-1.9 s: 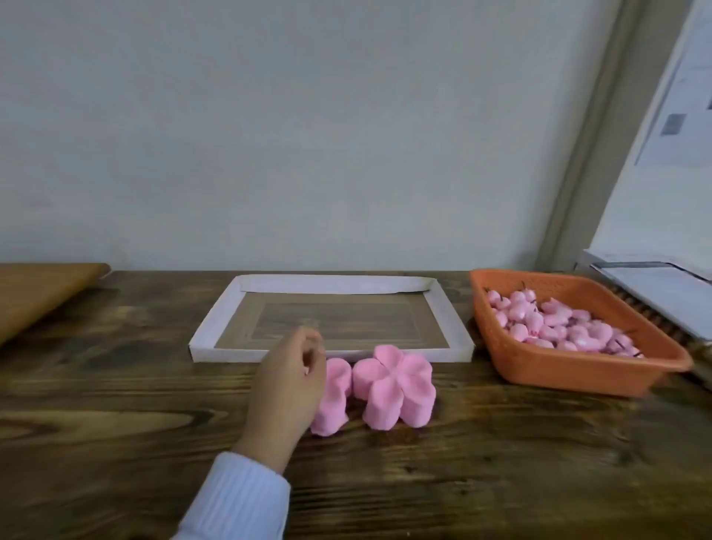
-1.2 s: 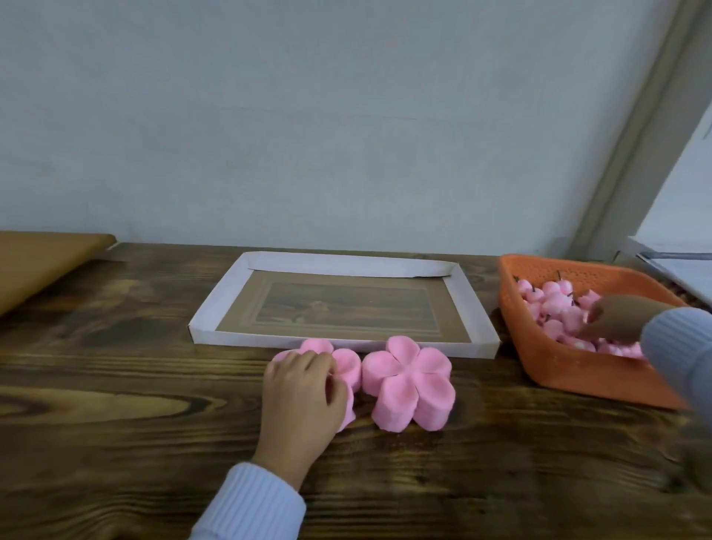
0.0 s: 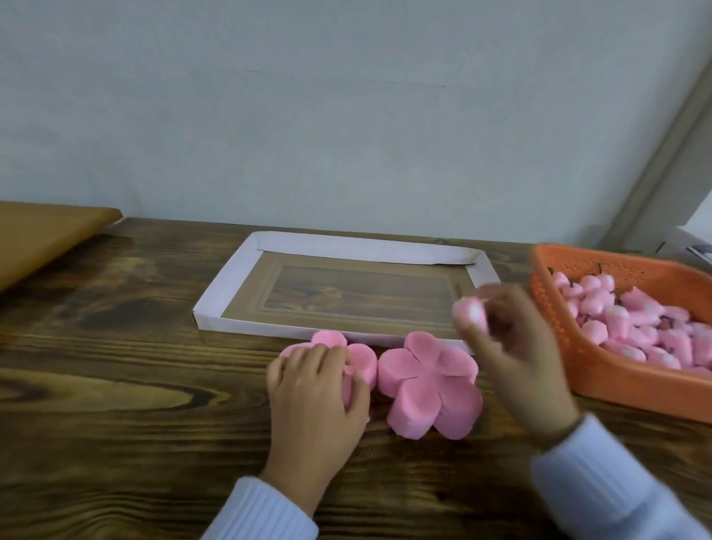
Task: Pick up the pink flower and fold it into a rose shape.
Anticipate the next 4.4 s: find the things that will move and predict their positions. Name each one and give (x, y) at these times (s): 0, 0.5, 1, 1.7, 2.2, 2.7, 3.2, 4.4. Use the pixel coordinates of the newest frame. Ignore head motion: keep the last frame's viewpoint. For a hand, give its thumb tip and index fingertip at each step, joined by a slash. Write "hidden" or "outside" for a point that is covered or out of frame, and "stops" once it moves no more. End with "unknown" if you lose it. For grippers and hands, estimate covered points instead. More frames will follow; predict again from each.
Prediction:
pink rose bud with stem: (469, 315) (480, 344) (484, 340) (457, 352) (451, 354) (413, 365) (394, 357) (405, 361)
pink five-petal sheet: (429, 371) (429, 371) (433, 371) (417, 354) (449, 346) (421, 361) (400, 353) (406, 363)
left hand: (359, 379)/(353, 374) (402, 354)/(397, 348) (415, 349)/(410, 359) (392, 338)/(392, 358) (419, 344)/(410, 285) (447, 369)/(431, 332) (425, 351)/(413, 323) (443, 375)/(426, 325)
right hand: (457, 307)/(466, 306) (456, 343)/(465, 332) (458, 341)/(464, 327) (439, 351)/(435, 342) (441, 367)/(440, 332) (413, 380)/(415, 335) (432, 322)/(429, 301) (407, 323)/(398, 332)

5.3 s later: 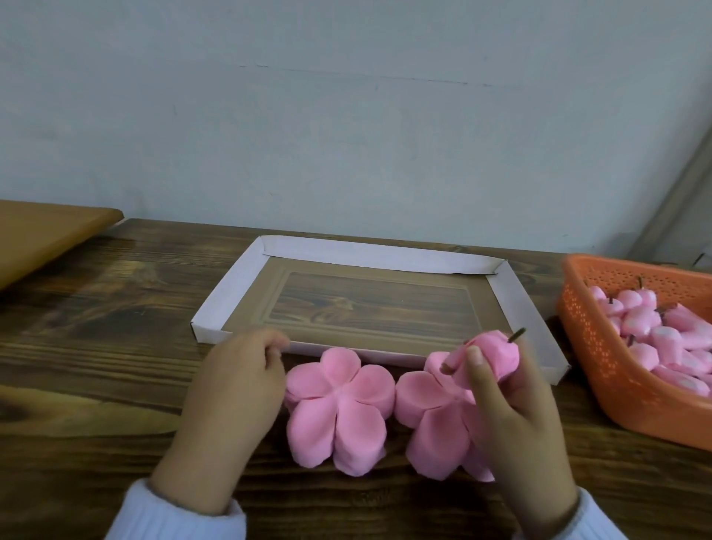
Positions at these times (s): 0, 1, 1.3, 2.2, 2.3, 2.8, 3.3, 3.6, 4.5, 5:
pink rose bud with stem: (487, 356) (482, 360) (482, 360) (482, 360) (483, 360) (474, 370) (434, 396) (436, 396) (436, 388) (378, 346)
pink five-petal sheet: (487, 356) (482, 360) (482, 360) (482, 360) (483, 360) (474, 370) (434, 396) (436, 396) hidden hidden
pink five-petal sheet: (337, 393) (337, 393) (337, 393) (356, 380) (355, 380) (347, 343) (386, 349) (415, 345) (445, 387) (381, 343)
left hand: (271, 344)/(291, 339) (305, 372)/(304, 371) (309, 368)/(305, 374) (330, 364)/(335, 359) (324, 355)/(327, 359) (306, 304)/(309, 327) (387, 352)/(367, 337) (417, 347)/(394, 339) (474, 399)/(464, 357) (400, 353)/(382, 320)
right hand: (463, 345)/(449, 361) (462, 355)/(446, 367) (460, 354)/(447, 363) (457, 346)/(447, 361) (458, 347)/(448, 363) (453, 376)/(461, 356) (403, 400)/(398, 381) (401, 397)/(393, 372) (404, 414)/(403, 426) (469, 322)/(454, 316)

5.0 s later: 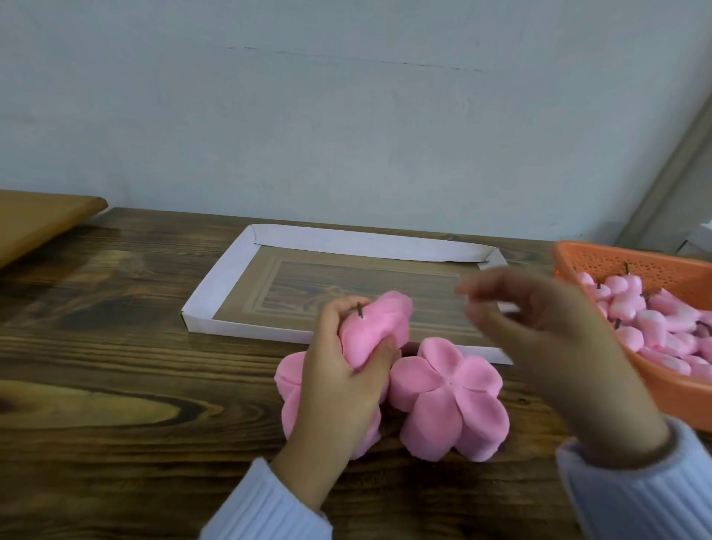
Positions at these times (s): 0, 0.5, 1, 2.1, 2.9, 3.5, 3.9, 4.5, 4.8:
pink rose bud with stem: (373, 331) (379, 340) (393, 364) (384, 358) (383, 356) (372, 354) (379, 360) stops
pink five-petal sheet: (377, 326) (379, 340) (392, 364) (386, 367) (385, 365) (375, 360) (383, 366) stops
left hand: (395, 337)/(377, 304) (451, 362)/(370, 274) (442, 378)/(412, 298) (449, 388)/(439, 318) (453, 375)/(454, 342) (434, 363)/(428, 342) (444, 363)/(419, 322) (441, 367)/(437, 349) (444, 366)/(440, 348)
right hand: (463, 305)/(450, 299) (373, 308)/(371, 314) (374, 337)/(381, 350) (388, 340)/(346, 349) (395, 358)/(349, 353) (389, 367)/(352, 357) (399, 361)/(358, 333) (389, 361)/(358, 368) (396, 357)/(359, 351)

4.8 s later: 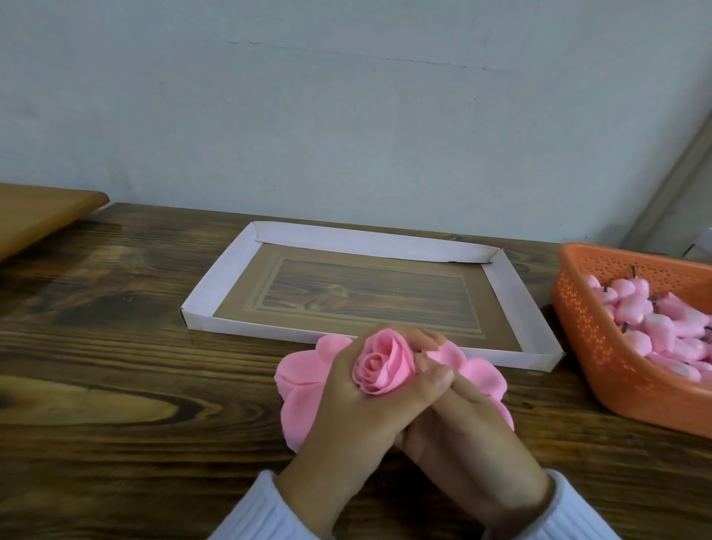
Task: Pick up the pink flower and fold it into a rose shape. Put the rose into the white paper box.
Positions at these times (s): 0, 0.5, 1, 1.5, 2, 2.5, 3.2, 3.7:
pink rose bud with stem: (383, 362) (374, 363) (378, 367) (375, 369) (406, 340) (265, 228) (222, 306) (213, 311)
pink five-petal sheet: (385, 367) (377, 369) (381, 373) (377, 373) (408, 349) (265, 228) (222, 308) (213, 313)
left hand: (449, 369)/(445, 350) (436, 365)/(427, 362) (446, 375)/(435, 367) (439, 368)/(434, 370) (443, 365)/(421, 311) (282, 221)/(261, 224) (236, 284)/(223, 296) (228, 289)/(212, 293)
right hand: (399, 359)/(360, 352) (390, 366)/(354, 349) (398, 373)/(356, 375) (389, 363)/(353, 376) (406, 353)/(361, 340) (449, 350)/(398, 328) (444, 349)/(411, 332) (441, 353)/(408, 336)

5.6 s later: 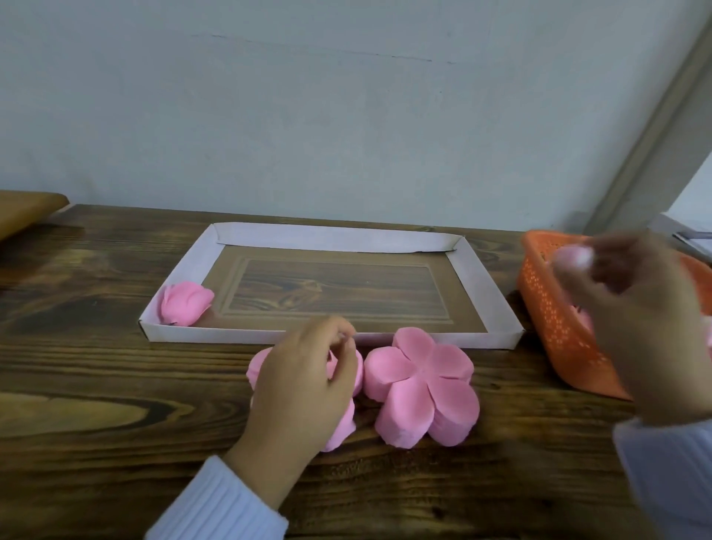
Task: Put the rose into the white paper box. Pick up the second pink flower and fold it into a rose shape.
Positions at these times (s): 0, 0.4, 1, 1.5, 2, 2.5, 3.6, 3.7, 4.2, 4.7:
pink rose bud with stem: (573, 259) (459, 353) (470, 344) (470, 346) (469, 345) (471, 347) (423, 376) (420, 378) (410, 376) (420, 396)
pink five-petal sheet: (423, 373) (423, 373) (423, 373) (423, 373) (420, 367) (413, 360) (423, 377) (420, 378) (410, 377) (420, 396)
left hand: (347, 338)/(354, 338) (393, 351)/(390, 351) (388, 388)/(395, 379) (377, 375)/(382, 375) (388, 349)/(385, 360) (377, 326)/(384, 334) (473, 384)/(459, 329) (471, 383)/(460, 338) (441, 380)/(433, 311) (464, 397)/(438, 280)
right hand: (549, 261)/(571, 248) (431, 360)/(444, 334) (448, 353)/(468, 306) (448, 355)/(466, 316) (450, 351)/(466, 315) (446, 356)/(461, 326) (415, 402)/(389, 351) (414, 398)/(387, 348) (424, 379)/(417, 353) (414, 386)/(402, 375)

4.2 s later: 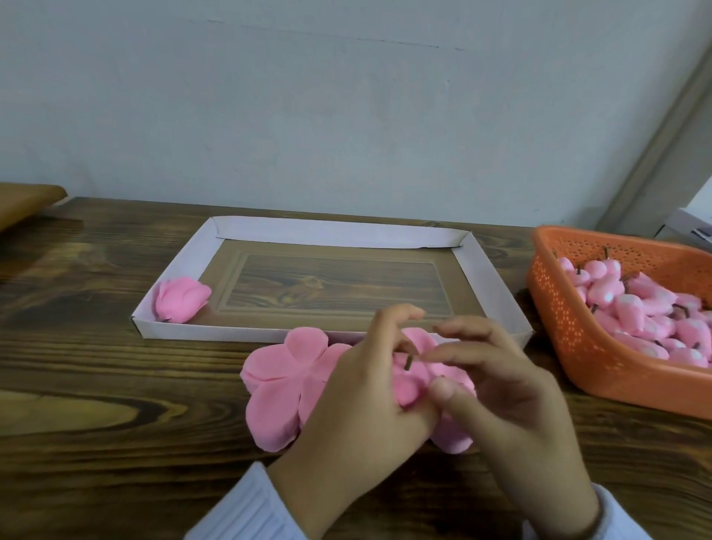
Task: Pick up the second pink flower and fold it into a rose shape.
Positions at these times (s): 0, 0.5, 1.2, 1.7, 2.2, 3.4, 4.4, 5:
pink rose bud with stem: (412, 382) (422, 404) (436, 384) (525, 357) (501, 369) (491, 370) (444, 378) (451, 375)
pink five-petal sheet: (412, 382) (422, 404) (436, 384) (524, 357) (501, 368) (491, 369) (443, 378) (451, 375)
pink five-petal sheet: (301, 374) (301, 374) (301, 374) (301, 374) (301, 374) (300, 374) (393, 332) (421, 336)
left hand: (445, 387)/(437, 312) (469, 405)/(444, 279) (463, 416)/(408, 282) (305, 326)/(297, 288) (264, 362)/(272, 355) (265, 357)/(260, 363) (369, 319)/(382, 328) (338, 285)/(392, 312)
right hand: (427, 387)/(420, 358) (416, 394)/(403, 381) (408, 388)/(379, 359) (474, 354)/(487, 347) (445, 371)/(462, 356) (448, 374)/(453, 358) (413, 386)/(419, 358) (418, 363)/(438, 360)

